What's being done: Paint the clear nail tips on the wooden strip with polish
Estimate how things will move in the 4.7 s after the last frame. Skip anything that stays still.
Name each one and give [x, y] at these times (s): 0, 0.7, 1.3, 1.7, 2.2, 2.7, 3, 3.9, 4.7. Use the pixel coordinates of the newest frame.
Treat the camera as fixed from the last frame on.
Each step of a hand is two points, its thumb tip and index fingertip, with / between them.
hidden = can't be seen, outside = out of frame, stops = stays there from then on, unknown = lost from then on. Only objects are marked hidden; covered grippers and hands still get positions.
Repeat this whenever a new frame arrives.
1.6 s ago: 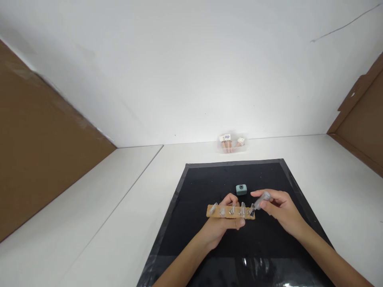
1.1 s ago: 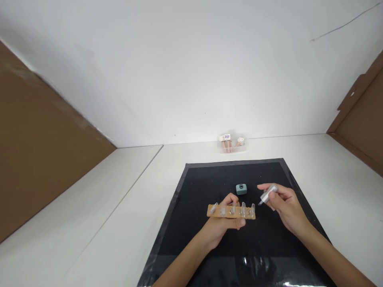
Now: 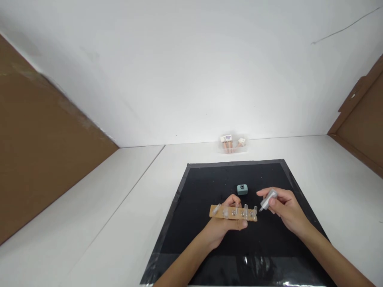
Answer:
silver-capped nail polish brush: [268, 199] [268, 194] [264, 205] [264, 206] [266, 201] [267, 202] [267, 202] [266, 205] [266, 199]
right hand: [265, 198]/[255, 197] [262, 195]/[256, 192] [261, 210]/[251, 205] [260, 211]/[250, 206] [262, 204]/[253, 201] [263, 203]/[253, 201] [263, 203]/[254, 201] [263, 208]/[253, 204] [265, 200]/[254, 197]

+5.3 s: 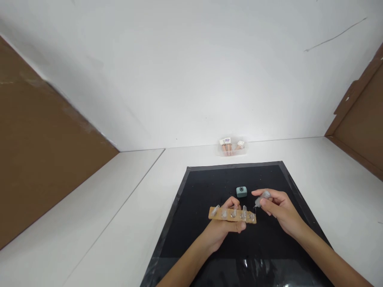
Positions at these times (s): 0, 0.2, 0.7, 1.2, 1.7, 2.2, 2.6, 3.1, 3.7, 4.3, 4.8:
right hand: [259, 199]/[250, 198] [259, 198]/[250, 198] [261, 198]/[253, 198] [261, 205]/[250, 206] [260, 200]/[250, 198] [269, 193]/[257, 193] [259, 200]/[249, 201] [266, 190]/[256, 191] [256, 198]/[249, 202] [262, 192]/[254, 199] [256, 195]/[259, 209]

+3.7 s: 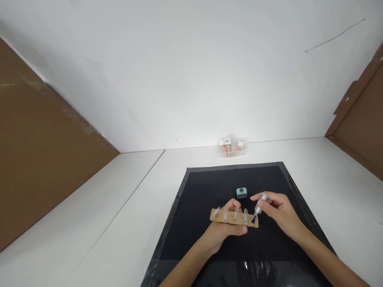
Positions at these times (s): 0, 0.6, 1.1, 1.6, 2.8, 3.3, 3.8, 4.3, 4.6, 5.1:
silver-capped nail polish brush: [261, 204] [265, 197] [262, 200] [265, 197] [264, 203] [264, 197] [262, 207] [266, 199] [261, 207] [265, 197]
right hand: [256, 200]/[249, 204] [262, 193]/[254, 200] [256, 196]/[259, 211] [261, 191]/[256, 202] [261, 197]/[255, 208] [260, 192]/[261, 204] [257, 202]/[253, 212] [260, 197]/[255, 204] [255, 204]/[253, 213] [260, 192]/[259, 203]

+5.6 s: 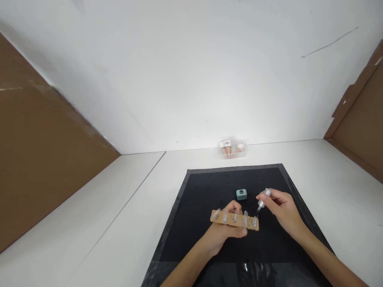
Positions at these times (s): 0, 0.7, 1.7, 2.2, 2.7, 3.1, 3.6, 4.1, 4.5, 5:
silver-capped nail polish brush: [264, 199] [263, 199] [261, 206] [263, 203] [264, 201] [265, 200] [262, 208] [265, 199] [262, 209] [263, 202]
left hand: [251, 233]/[235, 216] [249, 231]/[234, 215] [246, 226]/[235, 212] [247, 232]/[235, 216] [247, 238]/[234, 218] [247, 239]/[234, 218] [248, 234]/[235, 216] [247, 235]/[233, 217] [249, 234]/[234, 215] [249, 233]/[234, 216]
right hand: [259, 194]/[259, 207] [257, 195]/[257, 206] [259, 204]/[252, 209] [260, 198]/[253, 206] [261, 195]/[255, 203] [264, 194]/[256, 203] [259, 202]/[253, 210] [262, 194]/[257, 202] [257, 205]/[253, 214] [258, 198]/[256, 206]

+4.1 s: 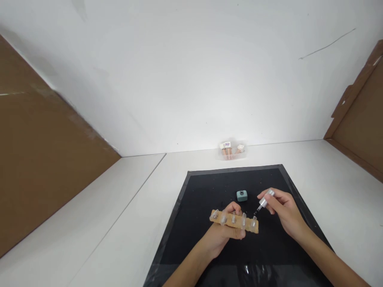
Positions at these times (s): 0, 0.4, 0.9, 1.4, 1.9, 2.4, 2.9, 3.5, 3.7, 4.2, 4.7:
silver-capped nail polish brush: [266, 199] [263, 209] [265, 202] [264, 208] [266, 204] [265, 205] [266, 209] [264, 207] [264, 202] [262, 212] [266, 201]
right hand: [264, 194]/[258, 202] [258, 205]/[255, 214] [259, 198]/[257, 206] [258, 204]/[255, 209] [260, 200]/[257, 206] [260, 202]/[256, 208] [261, 205]/[257, 214] [258, 204]/[255, 212] [259, 197]/[258, 207] [256, 207]/[255, 215] [261, 196]/[260, 207]

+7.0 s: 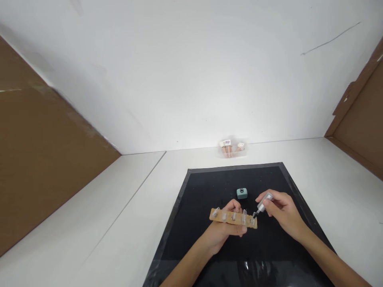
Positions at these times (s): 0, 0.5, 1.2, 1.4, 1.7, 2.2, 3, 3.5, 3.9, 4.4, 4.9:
right hand: [260, 197]/[257, 206] [264, 201]/[252, 202] [261, 208]/[247, 203] [262, 208]/[247, 203] [261, 207]/[247, 201] [262, 208]/[247, 203] [262, 204]/[248, 198] [264, 200]/[249, 193] [264, 199]/[249, 193] [262, 201]/[249, 196] [264, 197]/[250, 192]

